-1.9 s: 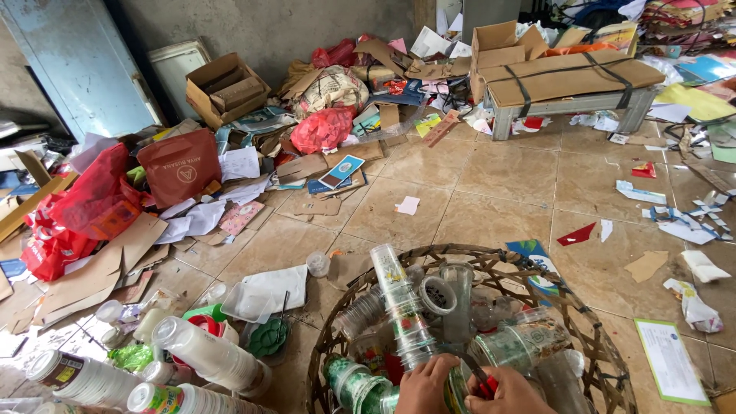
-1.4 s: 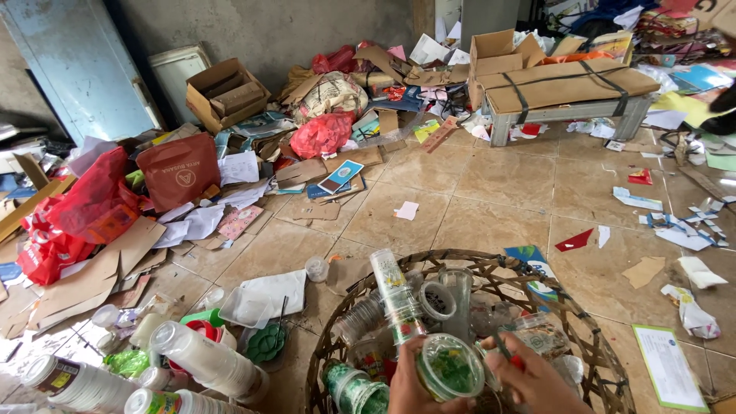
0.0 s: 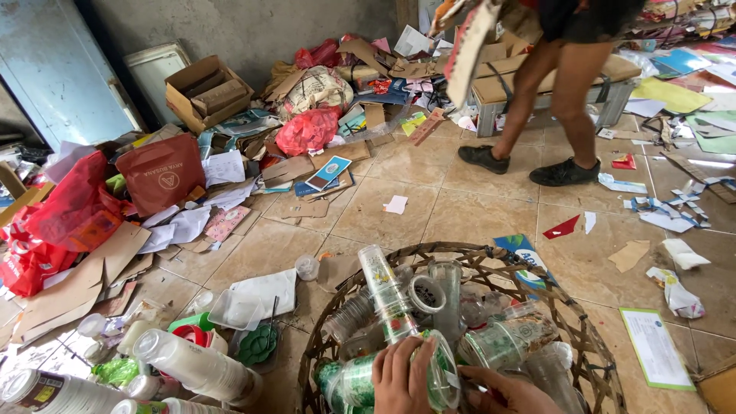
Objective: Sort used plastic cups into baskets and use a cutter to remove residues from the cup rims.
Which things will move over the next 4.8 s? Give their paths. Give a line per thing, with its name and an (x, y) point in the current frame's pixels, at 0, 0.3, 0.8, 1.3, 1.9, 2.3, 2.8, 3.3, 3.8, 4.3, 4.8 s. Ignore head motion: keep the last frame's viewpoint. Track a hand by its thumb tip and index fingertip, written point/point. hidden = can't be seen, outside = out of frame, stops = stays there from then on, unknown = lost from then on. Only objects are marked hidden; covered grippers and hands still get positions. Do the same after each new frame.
red-handled cutter: (474, 386) (475, 386) (470, 387) (470, 383) (469, 379) (469, 380) (470, 378) (467, 373) (468, 377) (483, 379) (476, 384)
left hand: (431, 364)/(432, 341) (453, 394)/(427, 338) (423, 360)/(421, 343) (436, 355)/(437, 342) (459, 381)/(422, 333) (459, 389)/(407, 336) (461, 391)/(419, 336) (455, 385)/(407, 334) (455, 386)/(409, 332) (461, 402)/(416, 336) (457, 406)/(415, 342)
right hand: (477, 398)/(462, 377) (480, 396)/(463, 374) (476, 401)/(458, 375) (470, 393)/(459, 368) (473, 387)/(458, 366) (479, 394)/(461, 369) (475, 388)/(455, 364) (476, 385)/(457, 360) (475, 385)/(456, 365) (490, 389)/(471, 355) (489, 396)/(466, 372)

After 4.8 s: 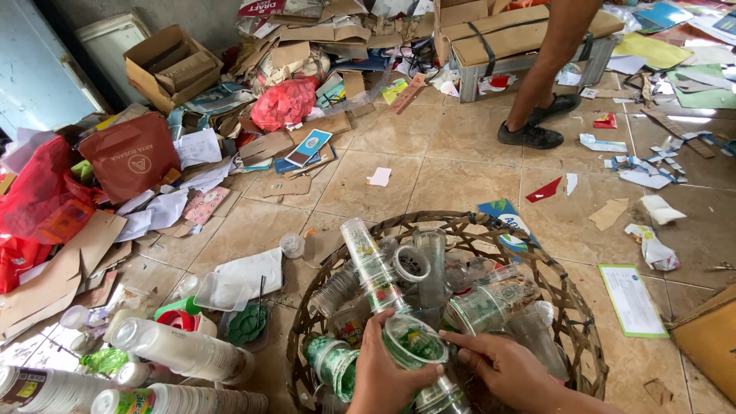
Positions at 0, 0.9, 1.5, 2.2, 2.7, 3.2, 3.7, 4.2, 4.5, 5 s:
red-handled cutter: (455, 348) (464, 348) (475, 340) (454, 334) (456, 317) (472, 333) (485, 345) (499, 360) (464, 319) (473, 321)
short stack of green printed cups: (414, 343) (419, 346) (403, 333) (382, 306) (368, 301) (365, 301) (363, 300) (353, 297) (336, 293) (318, 293)
left hand: (436, 371)/(394, 313) (423, 379)/(396, 314) (427, 364)/(375, 296) (413, 334)/(351, 277) (400, 323)/(339, 270) (396, 326)/(337, 269) (392, 324)/(332, 269) (385, 322)/(324, 269) (366, 318)/(305, 268) (349, 313)/(282, 271)
right hand: (468, 358)/(445, 338) (466, 362)/(448, 337) (479, 326)/(460, 316) (455, 344)/(449, 304) (447, 325)/(459, 331) (481, 344)/(480, 343) (486, 355)/(488, 352) (503, 375)/(506, 370) (456, 332)/(459, 306) (463, 335)/(466, 318)

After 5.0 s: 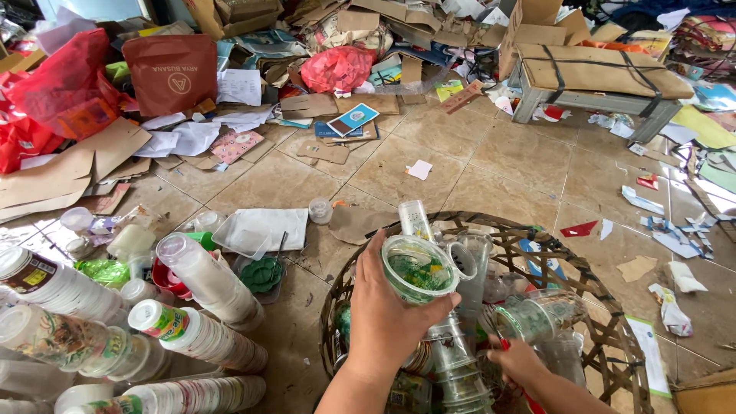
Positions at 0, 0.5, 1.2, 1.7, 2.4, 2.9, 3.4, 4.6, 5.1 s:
red-handled cutter: (504, 344) (532, 382) (533, 396) (546, 395) (553, 401) (549, 396) (559, 391) (551, 388) (558, 390)
short stack of green printed cups: (419, 270) (483, 315) (507, 355) (507, 358) (524, 364) (530, 379) (550, 376) (524, 366) (539, 373)
left hand: (451, 301)/(381, 236) (500, 367)/(465, 269) (526, 396)/(489, 308) (531, 402)/(488, 315) (543, 410)/(512, 318) outside/(516, 338) (568, 413)/(533, 329) (548, 408)/(512, 321) outside/(527, 331)
right hand: (492, 356)/(493, 339) (523, 398)/(522, 390) (543, 404)/(522, 361) (550, 403)/(526, 363) (555, 412)/(529, 370) (556, 410)/(526, 369) (572, 398)/(540, 370) (556, 398)/(535, 359) (564, 402)/(540, 361)

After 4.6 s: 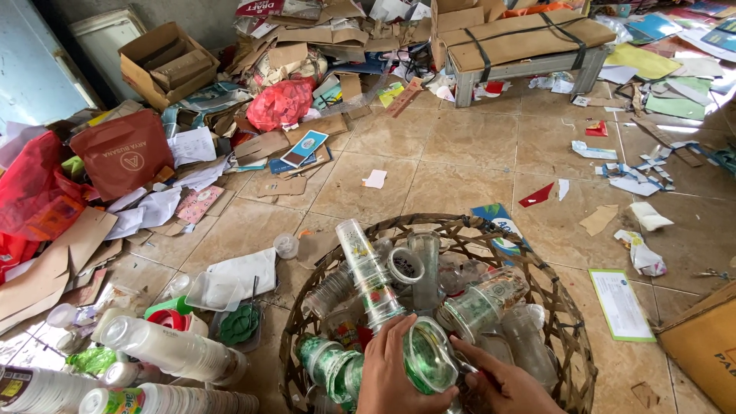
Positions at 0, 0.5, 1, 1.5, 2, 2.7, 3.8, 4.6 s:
red-handled cutter: (469, 368) (473, 369) (474, 378) (467, 378) (489, 388) (507, 371) (537, 389) (528, 396)
short stack of green printed cups: (427, 358) (428, 364) (432, 375) (429, 380) (425, 385) (428, 366) (474, 358) (475, 355)
left hand: (450, 391)/(414, 319) (448, 397)/(421, 326) (446, 408)/(430, 336) (428, 395)/(431, 354) outside/(427, 347) (425, 384)/(408, 319) (460, 396)/(428, 330) (447, 360)/(416, 321)
right hand: (472, 376)/(455, 344) (478, 378)/(456, 345) (481, 385)/(454, 354) (472, 386)/(451, 370) (493, 388)/(481, 386) (492, 360)/(507, 388) (520, 323)/(504, 351) (513, 322)/(496, 332)

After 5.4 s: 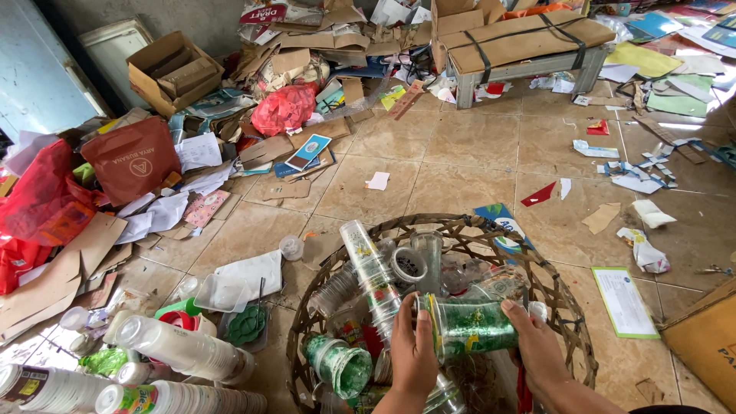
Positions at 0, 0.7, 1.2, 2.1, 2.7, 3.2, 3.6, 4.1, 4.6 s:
red-handled cutter: (523, 386) (540, 374) (533, 368) (524, 366) (517, 381) (506, 386) (506, 376) (511, 384) (507, 390)
short stack of green printed cups: (474, 328) (487, 322) (488, 308) (477, 308) (462, 339) (461, 351) (454, 344) (458, 346) (464, 345)
clear plastic cup: hidden (424, 326) (384, 319) (368, 367) stops
left hand: (422, 314)/(416, 295) (401, 306)/(395, 304) (366, 307)/(351, 290) (408, 379)/(369, 334) (450, 365)/(417, 316) (471, 403)/(429, 304) (463, 392)/(425, 302) (455, 368)/(420, 311) (437, 337)/(422, 305)
right hand: (511, 304)/(503, 314) (529, 299)/(515, 300) (530, 292)/(516, 312) (518, 292)/(505, 313) (499, 307)/(489, 332) (495, 316)/(463, 331) (491, 310)/(475, 352) (493, 315)/(481, 340) (492, 320)/(476, 324)

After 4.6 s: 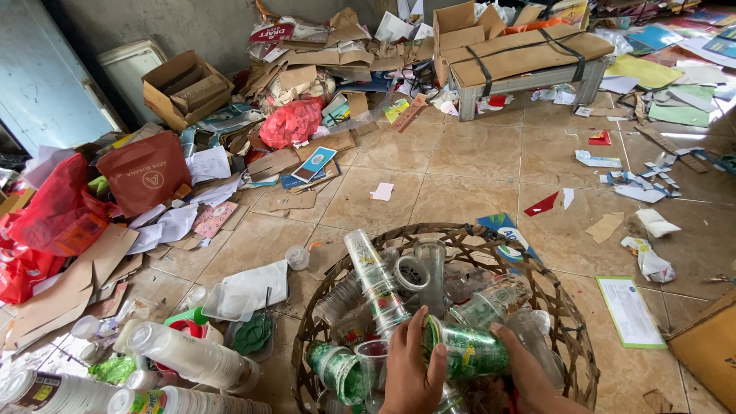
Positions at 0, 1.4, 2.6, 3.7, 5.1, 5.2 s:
red-handled cutter: (513, 397) (523, 381) (497, 404) (501, 404) (494, 390) (494, 390)
short stack of green printed cups: (469, 351) (482, 319) (454, 348) (453, 351) (454, 328) (453, 327)
green printed plastic cup: hidden (382, 326) (434, 309) (434, 309) hidden hidden
left hand: (442, 342)/(428, 311) (380, 329)/(344, 305) (426, 337)/(415, 310) (416, 336)/(409, 320) (449, 351)/(404, 299) (447, 343)/(402, 298)
right hand: (496, 326)/(481, 330) (520, 309)/(515, 321) (486, 321)/(474, 348) (482, 323)/(466, 332) (491, 311)/(479, 326) (492, 310)/(478, 326)

